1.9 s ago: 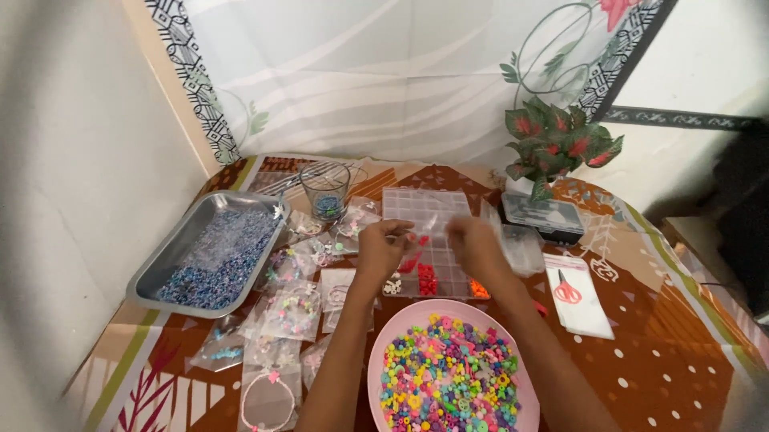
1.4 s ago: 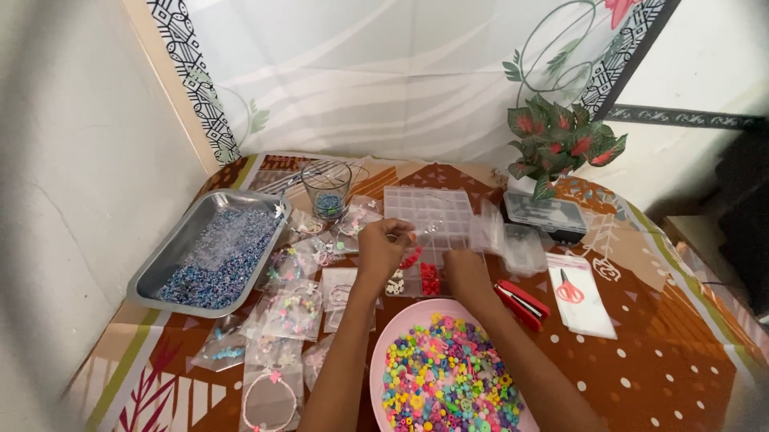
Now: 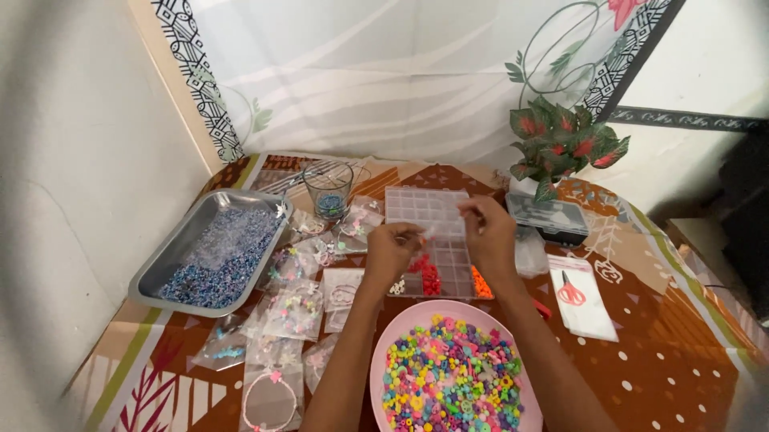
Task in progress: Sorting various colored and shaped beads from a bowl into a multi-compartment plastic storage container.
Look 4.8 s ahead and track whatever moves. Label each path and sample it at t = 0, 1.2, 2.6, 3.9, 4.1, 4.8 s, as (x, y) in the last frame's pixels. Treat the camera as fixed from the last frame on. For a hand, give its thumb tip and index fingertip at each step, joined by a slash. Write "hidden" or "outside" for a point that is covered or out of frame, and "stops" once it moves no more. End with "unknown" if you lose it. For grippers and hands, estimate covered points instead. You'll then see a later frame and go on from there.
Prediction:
left hand: (417, 240)/(423, 229) (419, 237)/(420, 228) (421, 236)/(429, 226) (421, 227)/(413, 223) (425, 231)/(422, 222) (442, 244)/(439, 229)
right hand: (467, 212)/(457, 206) (426, 274)/(426, 271) (456, 281)/(451, 276) (451, 288)/(450, 288) (447, 289)/(447, 289) (448, 225)/(444, 226)

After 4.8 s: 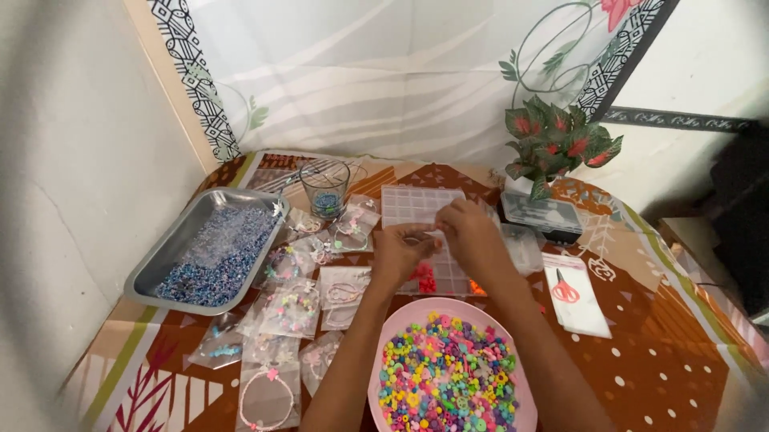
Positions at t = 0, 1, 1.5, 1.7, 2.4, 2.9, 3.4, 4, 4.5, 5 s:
small clear plastic bag with red beads: (428, 245) (435, 242) (445, 254) (439, 244) (426, 229) (413, 231) (410, 225) (415, 226) (438, 249) (435, 254)
left hand: (438, 243)/(435, 227) (443, 256)/(437, 223) (439, 271)/(442, 247) (436, 272)/(443, 255) (423, 254)/(425, 244) (412, 249)/(414, 243) (411, 244)/(414, 236) (417, 250)/(416, 235) (433, 271)/(437, 252) (430, 273)/(435, 248)
right hand: (444, 224)/(440, 225) (444, 224)/(437, 226) (448, 233)/(443, 234) (450, 226)/(445, 225) (430, 289)/(437, 275) (433, 291)/(426, 277) (424, 286)/(420, 283) (423, 290)/(421, 282) (459, 208)/(462, 199) (450, 224)/(436, 214)

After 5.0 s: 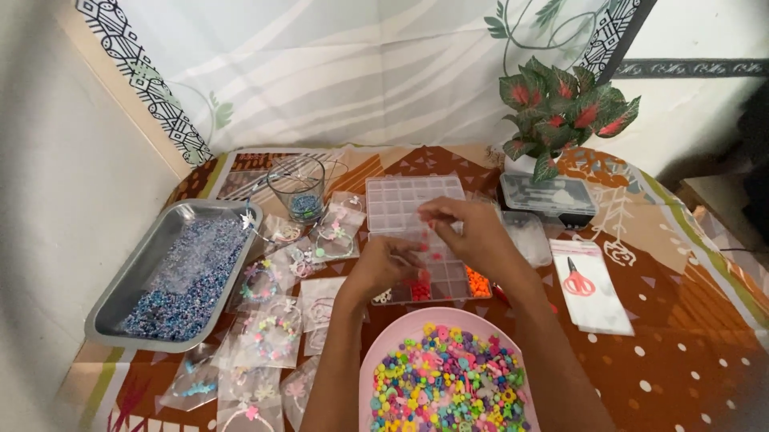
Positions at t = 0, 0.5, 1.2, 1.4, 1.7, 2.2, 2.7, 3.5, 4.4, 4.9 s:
small clear plastic bag with red beads: (425, 254) (393, 220) (392, 222) (392, 223) (392, 224) (396, 236) (410, 249) (422, 254) (416, 255) (413, 272)
left hand: (420, 276)/(426, 247) (403, 253)/(402, 233) (399, 249)/(398, 235) (399, 252)/(398, 236) (398, 255)/(396, 238) (390, 242)/(393, 236) (406, 258)/(406, 256) (415, 276)/(425, 257) (408, 270)/(412, 255) (403, 286)/(407, 277)
right hand: (436, 224)/(418, 214) (427, 269)/(415, 268) (425, 280)/(417, 274) (427, 278)/(417, 274) (428, 278)/(418, 277) (426, 281)/(414, 277) (440, 229)/(431, 224) (436, 219)/(422, 218) (452, 295)/(450, 292) (450, 289)/(447, 291)

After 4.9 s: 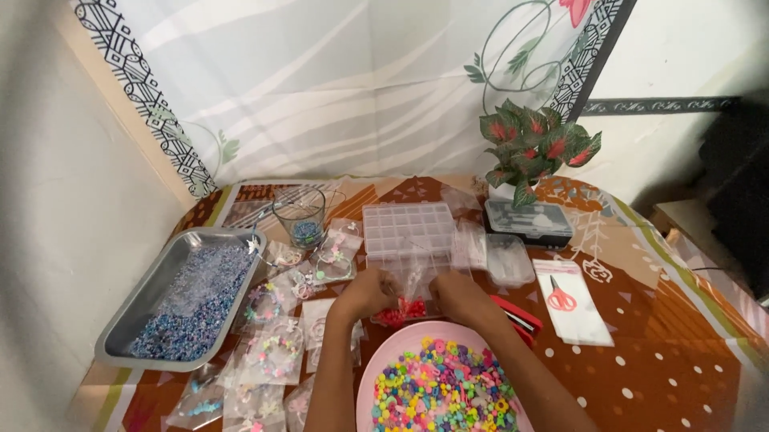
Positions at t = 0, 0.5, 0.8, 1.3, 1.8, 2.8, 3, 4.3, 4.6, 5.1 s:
small clear plastic bag with red beads: (406, 292) (403, 292) (402, 292) (404, 274) (406, 283) (404, 254) stops
left hand: (397, 305)/(401, 296) (395, 301)/(390, 295) (397, 299)/(391, 293) (399, 293)/(396, 281) (406, 294)/(413, 284) (400, 283)/(397, 260) (399, 283)/(396, 262) (395, 286)/(398, 264) stops
right hand: (441, 308)/(439, 309) (437, 309)/(437, 306) (442, 305)/(438, 307) (440, 305)/(438, 306) (415, 243)/(415, 243) (444, 303)/(444, 308) (443, 302)/(444, 307) (434, 300)/(435, 299) (431, 304)/(430, 303) (431, 304)/(429, 303)

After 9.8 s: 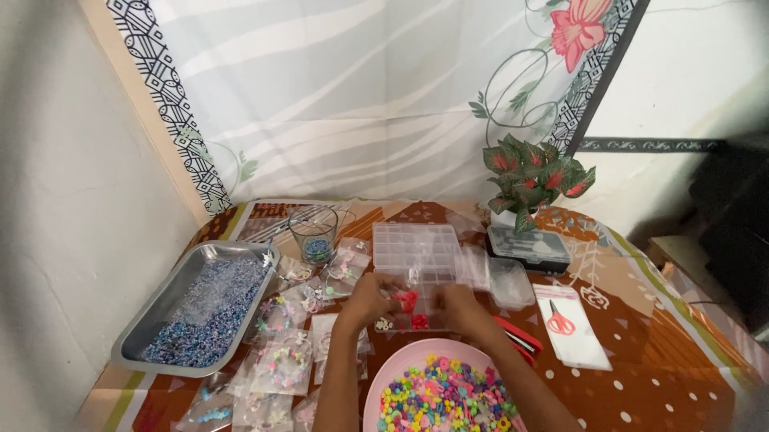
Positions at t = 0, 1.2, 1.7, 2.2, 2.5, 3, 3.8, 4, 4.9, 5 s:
left hand: (403, 306)/(406, 289) (400, 303)/(402, 283) (401, 305)/(403, 285) (390, 295)/(394, 287) (392, 300)/(400, 282) (398, 298)/(401, 280) (402, 301)/(404, 286) (404, 307)/(404, 291) (404, 316)/(414, 292) (399, 305)/(406, 281)
right hand: (435, 318)/(436, 314) (439, 321)/(431, 327) (430, 322)/(414, 317) (419, 320)/(413, 321) (417, 325)/(412, 320) (416, 328)/(412, 325) (416, 321)/(417, 317) (432, 300)/(431, 298) (450, 257)/(440, 250) (445, 287)/(440, 282)

